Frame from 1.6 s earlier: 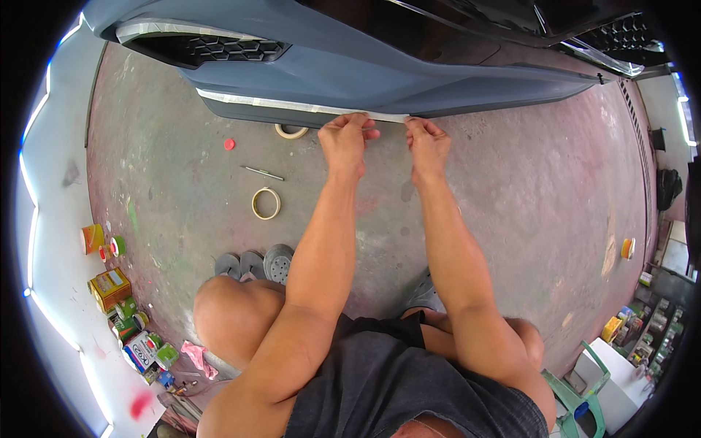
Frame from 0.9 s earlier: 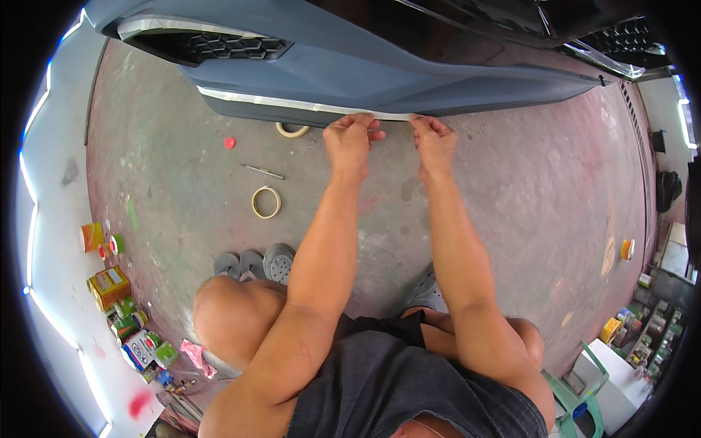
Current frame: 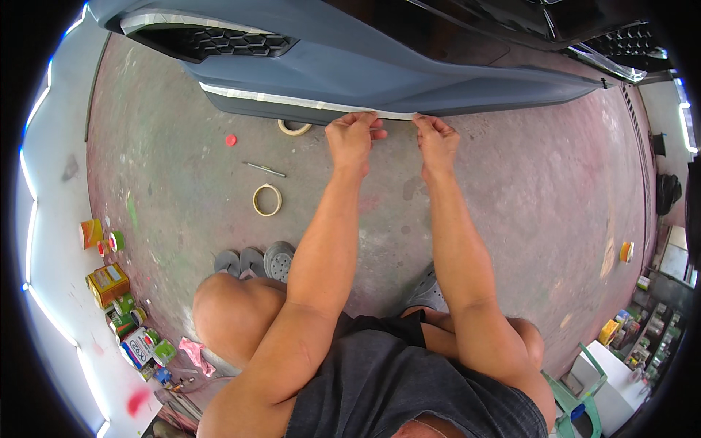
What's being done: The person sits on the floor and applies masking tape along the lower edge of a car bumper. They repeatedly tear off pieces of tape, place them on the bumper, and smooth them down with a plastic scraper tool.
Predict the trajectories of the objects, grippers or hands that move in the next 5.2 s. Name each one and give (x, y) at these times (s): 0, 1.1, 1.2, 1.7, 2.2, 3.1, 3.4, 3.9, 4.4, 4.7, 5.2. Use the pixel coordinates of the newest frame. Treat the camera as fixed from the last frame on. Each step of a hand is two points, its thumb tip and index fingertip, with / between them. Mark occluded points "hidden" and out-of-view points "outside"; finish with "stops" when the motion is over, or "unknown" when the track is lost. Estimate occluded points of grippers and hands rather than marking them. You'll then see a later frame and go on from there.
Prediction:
left hand: (373, 113)/(374, 117) (372, 111)/(369, 114) (372, 110)/(370, 115) (370, 109)/(365, 129) (362, 129)/(357, 110) (371, 148)/(366, 112) (372, 154)/(369, 110) (272, 186)/(250, 184) (285, 191)/(263, 188) (293, 178)/(272, 177) (279, 162)/(262, 159)

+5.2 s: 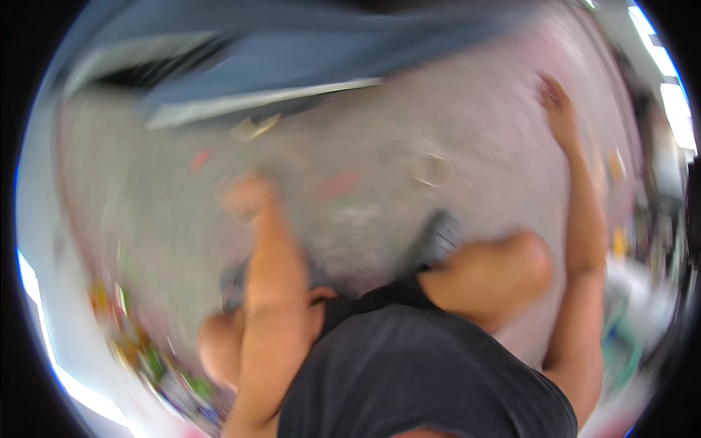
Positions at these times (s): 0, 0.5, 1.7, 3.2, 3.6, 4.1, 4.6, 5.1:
dark flat scraper: hidden hidden (355, 103) (381, 96) (365, 96) (375, 96) (359, 97) (383, 98)
left hand: (255, 168)/(238, 171) (193, 184)/(179, 188) (337, 141)/(324, 121) (342, 126)/(342, 93) (338, 125)/(340, 91) (338, 125)/(340, 91) (333, 128)/(333, 92) (336, 128)/(332, 93)
right hand: (542, 97)/(539, 83) (453, 311)/(457, 313) (396, 114)/(365, 97) (423, 102)/(392, 89) (409, 101)/(378, 88) (421, 102)/(387, 89) (404, 104)/(373, 90) (428, 109)/(396, 91)

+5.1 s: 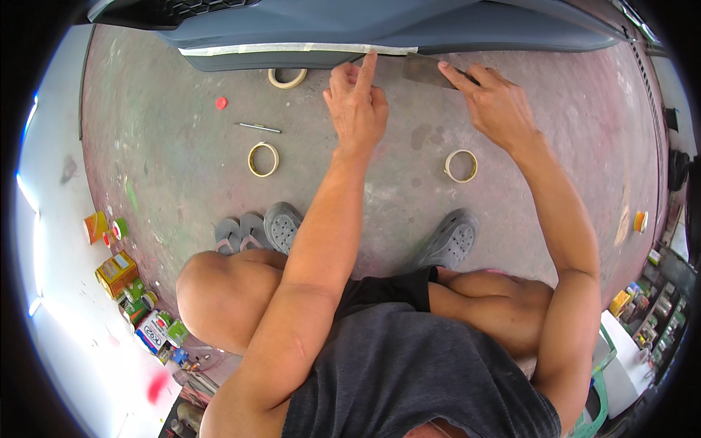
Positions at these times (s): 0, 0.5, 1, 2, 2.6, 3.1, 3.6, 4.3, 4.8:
dark flat scraper: (428, 72) (428, 69) (443, 67) (547, 122) (553, 131) (549, 133) (549, 135) (458, 83) (470, 70)
left hand: (371, 92)/(374, 54) (371, 93)/(375, 50) (369, 91)/(371, 50) (389, 93)/(406, 54) (399, 97)/(401, 52) (398, 91)/(402, 49) (400, 97)/(394, 49) (363, 92)/(377, 48) (359, 94)/(377, 52)
right hand: (475, 96)/(445, 68) (456, 84)/(424, 61) (470, 80)/(439, 57) (520, 122)/(503, 99) (522, 131)/(509, 108) (528, 135)/(519, 114) (526, 130)/(519, 104) (447, 89)/(435, 61) (456, 85)/(443, 58)

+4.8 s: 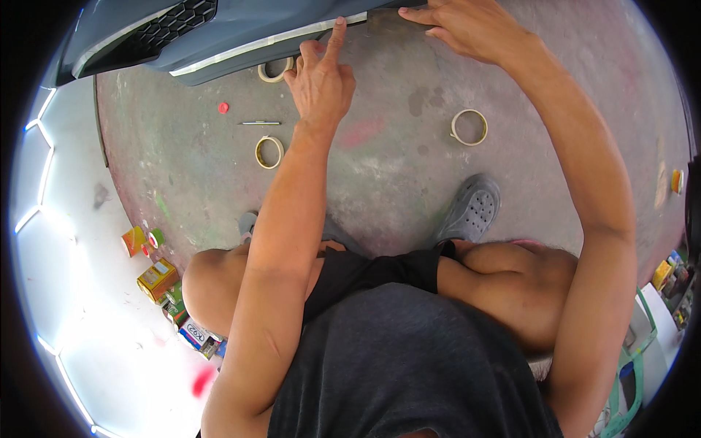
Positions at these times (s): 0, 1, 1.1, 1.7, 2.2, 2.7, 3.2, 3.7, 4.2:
dark flat scraper: (394, 5) (537, 105) stops
roll of masking tape: (469, 127) (469, 127) (469, 127) (438, 101) (438, 90) (466, 82) (455, 65) (445, 68) hidden
strip of masking tape: hidden hidden hidden hidden hidden (436, 77) (410, 56) (400, 69) (367, 65)
left hand: (338, 70)/(343, 25) (364, 57)/(352, 14) (351, 67)/(316, 32) (389, 74)/(392, 61) (414, 81)/(412, 79) (416, 72)/(412, 75) (429, 59)/(398, 51) (432, 64)/(394, 60) (392, 63)/(360, 61)
right hand: (431, 37)/(411, 13) (526, 121)/(526, 104) (507, 126)/(508, 112) (451, 121)/(452, 117) (447, 108)/(447, 103) (461, 85)/(451, 46) (463, 78)/(438, 21) (442, 70)/(429, 59) (450, 77)/(446, 74)

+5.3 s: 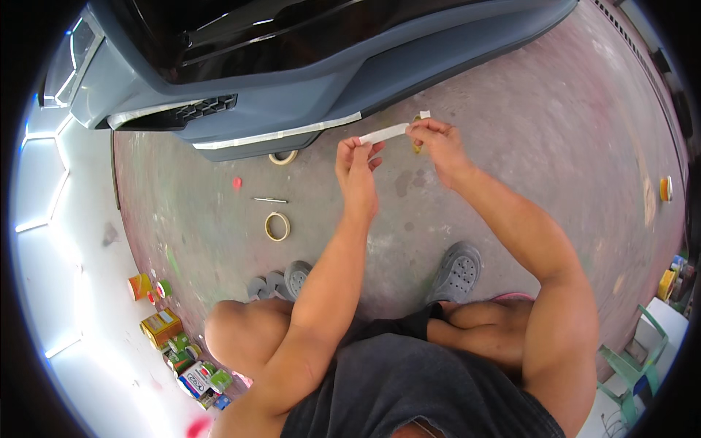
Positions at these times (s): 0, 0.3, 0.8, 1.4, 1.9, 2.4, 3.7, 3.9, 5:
roll of masking tape: (419, 131) (419, 115) (418, 107) (418, 106) (417, 105) (416, 107) (418, 107) (419, 107) (421, 119)
strip of masking tape: (384, 134) (383, 114) (377, 109) (376, 108) (375, 108) (374, 107) (377, 106) (376, 106) (383, 104)
left hand: (370, 144)/(361, 141) (364, 122)/(365, 123) (360, 117)/(359, 120) (357, 120)/(359, 120) (355, 117)/(356, 122) (355, 116)/(357, 121) stops
right hand: (407, 131)/(405, 134) (404, 111)/(405, 115) (399, 102)/(399, 106) (399, 99)/(397, 103) (397, 99)/(396, 102) (397, 97)/(397, 101) (399, 98)/(399, 102) (400, 97)/(399, 101) (404, 92)/(405, 97)

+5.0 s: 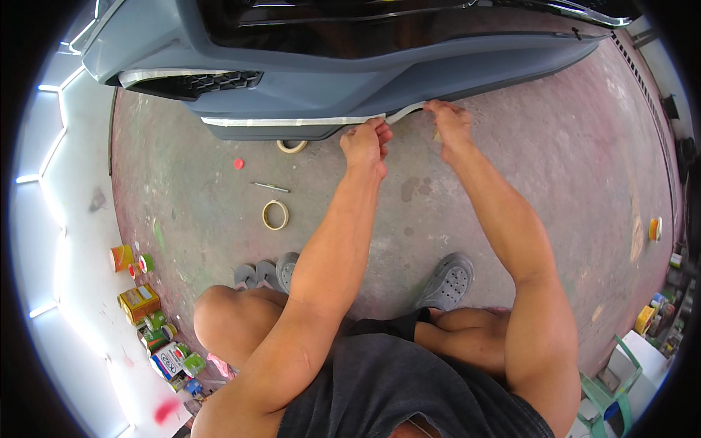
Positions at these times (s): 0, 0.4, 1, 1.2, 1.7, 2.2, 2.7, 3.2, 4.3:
left hand: (379, 119)/(380, 121) (385, 126)/(398, 134) (388, 124)/(391, 126) (386, 122)/(390, 124) stops

